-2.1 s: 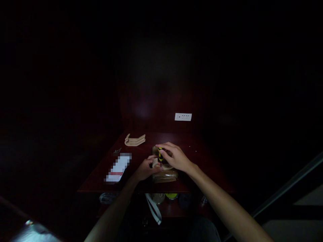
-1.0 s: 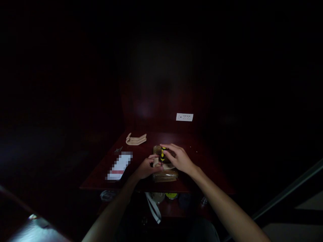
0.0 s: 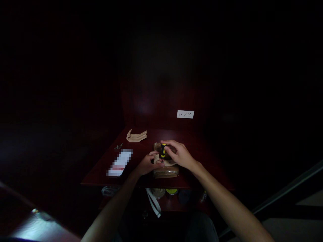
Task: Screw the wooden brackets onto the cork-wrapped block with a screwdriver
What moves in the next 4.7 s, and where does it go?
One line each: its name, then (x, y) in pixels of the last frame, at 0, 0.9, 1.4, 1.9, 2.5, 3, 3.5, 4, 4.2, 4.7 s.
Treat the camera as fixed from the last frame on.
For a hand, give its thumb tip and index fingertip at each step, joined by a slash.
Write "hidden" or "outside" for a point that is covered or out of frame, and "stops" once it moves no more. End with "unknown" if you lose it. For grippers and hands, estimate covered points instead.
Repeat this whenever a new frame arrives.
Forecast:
right hand: (167, 149)/(161, 142) (164, 150)/(159, 145) (165, 148)/(161, 143) (165, 149)/(158, 148) (165, 156)/(164, 155) (165, 157)/(164, 154) (163, 157)/(165, 157) (164, 157)/(164, 157) (164, 157)/(166, 157) (163, 156)/(161, 153)

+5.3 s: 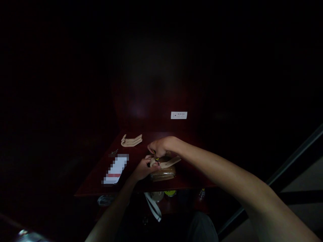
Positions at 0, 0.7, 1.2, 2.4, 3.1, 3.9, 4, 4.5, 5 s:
right hand: (159, 159)/(154, 156) (158, 159)/(158, 156) (156, 156)/(158, 154) (158, 157)/(160, 155) (160, 159)/(162, 157) (157, 160)/(161, 156) (160, 160)/(162, 156) (158, 156)/(160, 155) (159, 156)/(157, 154)

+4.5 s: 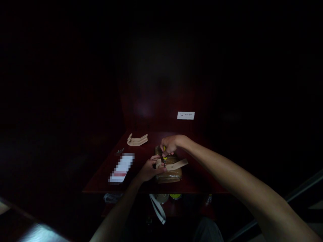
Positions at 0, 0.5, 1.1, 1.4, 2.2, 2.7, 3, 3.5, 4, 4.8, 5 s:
right hand: (165, 158)/(166, 156) (165, 157)/(163, 156) (163, 157)/(163, 156) (163, 156)/(164, 155) (165, 157)/(164, 156) (165, 161)/(169, 156) (167, 160)/(166, 156) (167, 162)/(166, 157) (162, 152)/(167, 151) (160, 150)/(163, 148) (162, 152)/(162, 149)

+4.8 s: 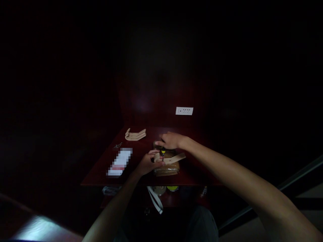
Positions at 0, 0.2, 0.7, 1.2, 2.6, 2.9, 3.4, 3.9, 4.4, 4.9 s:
right hand: (158, 145)/(161, 143) (160, 146)/(160, 144) (162, 146)/(161, 144) (163, 147)/(162, 144) (163, 150)/(163, 148) stops

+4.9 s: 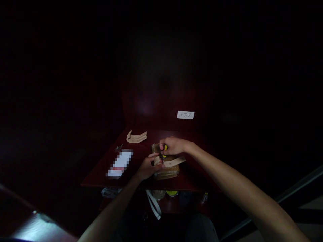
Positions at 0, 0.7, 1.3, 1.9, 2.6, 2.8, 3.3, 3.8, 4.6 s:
yellow and black screwdriver: (165, 151) (165, 152) (163, 151) (163, 156) (162, 158) (161, 158) hidden hidden (162, 157)
right hand: (164, 154)/(162, 150) (165, 154)/(162, 151) (164, 154)/(162, 151) (162, 155)/(163, 154) (159, 156)/(159, 154) (159, 156)/(162, 153) (158, 159)/(156, 153) (159, 156)/(161, 153) (161, 158)/(161, 152)

